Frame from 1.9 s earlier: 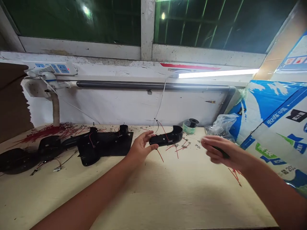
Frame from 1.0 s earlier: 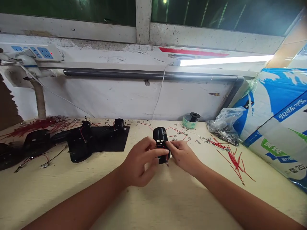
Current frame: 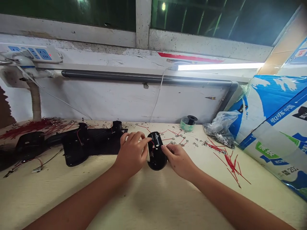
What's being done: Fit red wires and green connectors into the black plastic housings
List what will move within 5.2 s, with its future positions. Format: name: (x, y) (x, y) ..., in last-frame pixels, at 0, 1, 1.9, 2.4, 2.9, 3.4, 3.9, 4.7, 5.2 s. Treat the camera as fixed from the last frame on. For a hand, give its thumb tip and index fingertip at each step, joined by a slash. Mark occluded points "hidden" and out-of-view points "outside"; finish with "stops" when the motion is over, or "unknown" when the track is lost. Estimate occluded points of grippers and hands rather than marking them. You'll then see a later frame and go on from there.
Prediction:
black plastic housing with red wires: (156, 151) (151, 156) (150, 163) (149, 166) stops
left hand: (146, 144)/(151, 141) (156, 147)/(152, 146) (157, 152)/(158, 149) (156, 154)/(158, 152) (157, 155)/(158, 152) stops
right hand: (161, 145)/(167, 157) (157, 150)/(164, 162) (165, 142)/(166, 143) (164, 143)/(162, 142) (168, 138)/(164, 140) (170, 136)/(174, 144) (169, 137)/(168, 139) (165, 143)/(166, 145) (162, 150)/(169, 156)

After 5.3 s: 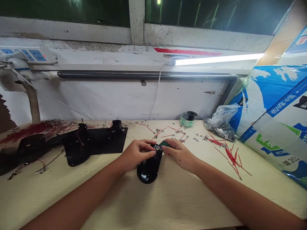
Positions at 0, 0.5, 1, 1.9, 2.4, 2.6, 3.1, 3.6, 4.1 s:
right hand: (161, 145)/(168, 151) (159, 142)/(164, 152) (159, 142)/(163, 151) (160, 142)/(163, 147) (159, 144)/(163, 152) (158, 145)/(162, 154) (158, 144)/(163, 150) (158, 145)/(163, 152) (158, 145)/(163, 153)

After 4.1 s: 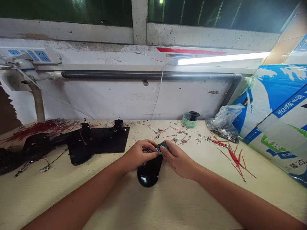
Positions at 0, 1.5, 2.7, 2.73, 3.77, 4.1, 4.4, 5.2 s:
black plastic housing with red wires: (150, 168) (151, 170) (162, 163) (162, 163) (162, 160) (163, 157) (163, 156) (163, 159)
small green-handled tool: (163, 146) (163, 147) (171, 146) (170, 146) (173, 145) stops
left hand: (160, 153)/(158, 155) (162, 154)/(159, 156) (158, 146)/(158, 144) (157, 145)/(158, 141) (153, 147)/(158, 145) (157, 149)/(162, 148) (159, 149)/(162, 151) (160, 150)/(161, 153)
right hand: (160, 145)/(165, 153) (159, 148)/(165, 155) (162, 142)/(167, 152) (162, 142)/(168, 152) (163, 140)/(167, 149) stops

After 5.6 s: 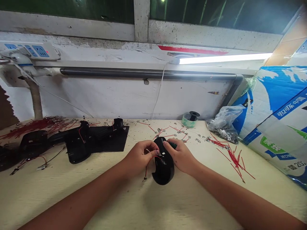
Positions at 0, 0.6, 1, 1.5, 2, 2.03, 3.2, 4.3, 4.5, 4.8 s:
black plastic housing with red wires: (163, 161) (162, 161) (164, 160) (163, 159) (164, 153) (164, 152) (166, 146) (166, 147) (165, 148) (164, 150)
small green-handled tool: (172, 146) (173, 145) (174, 144) (174, 144) (177, 141) (178, 141) (183, 140) (182, 141) stops
left hand: (161, 151)/(160, 154) (161, 152)/(159, 155) (160, 153)/(160, 156) (157, 154)/(161, 158) (155, 148)/(160, 143) (156, 148)/(159, 143) (163, 151)/(160, 151) (164, 150)/(162, 155) (161, 146)/(159, 151) (161, 148)/(159, 152)
right hand: (162, 141)/(166, 151) (162, 141)/(167, 151) (163, 140)/(167, 149) (163, 140)/(169, 149) (167, 136)/(171, 145) (167, 136)/(171, 145) (174, 133)/(177, 143) (171, 133)/(177, 144) (171, 134)/(177, 145) (170, 136)/(174, 146)

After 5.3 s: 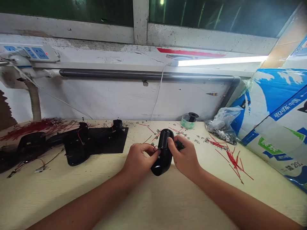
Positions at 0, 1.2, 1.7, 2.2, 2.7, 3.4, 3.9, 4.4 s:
small green-handled tool: (179, 146) (180, 141) (176, 143) hidden hidden (171, 141) (169, 140) (173, 140)
left hand: (161, 151)/(159, 156) (152, 154)/(162, 153) (146, 138)/(145, 131) (159, 149)/(162, 140) (153, 136)/(160, 143) (159, 144)/(161, 148) stops
right hand: (168, 138)/(174, 149) (169, 134)/(174, 144) (167, 136)/(168, 146) (167, 135)/(166, 142) (167, 135)/(165, 142) (172, 134)/(168, 137) (169, 136)/(163, 134) (167, 140)/(164, 134)

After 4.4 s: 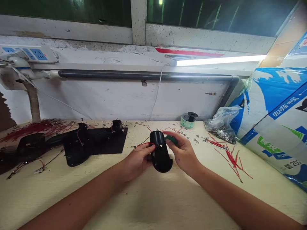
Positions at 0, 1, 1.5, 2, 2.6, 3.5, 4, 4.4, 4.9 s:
black plastic housing with red wires: (161, 152) (160, 154) (159, 153) (160, 154) (160, 155) (156, 152) (164, 142) (162, 147) (159, 152)
small green-handled tool: (172, 140) (164, 156) (164, 155) (163, 157) (163, 157) (173, 145) hidden hidden hidden
left hand: (157, 145)/(160, 148) (159, 145)/(160, 147) (158, 144)/(159, 147) (159, 145)/(159, 147) (158, 144)/(162, 148) (156, 144)/(157, 147) (148, 143)/(146, 133) (154, 147)/(159, 141) (157, 147)/(155, 143)
right hand: (166, 139)/(163, 134) (158, 147)/(161, 147) (160, 145)/(164, 146) (158, 147)/(162, 147) (157, 149)/(162, 149) (169, 134)/(170, 136) (167, 135)/(171, 145) (166, 138)/(172, 149) (164, 142)/(168, 151)

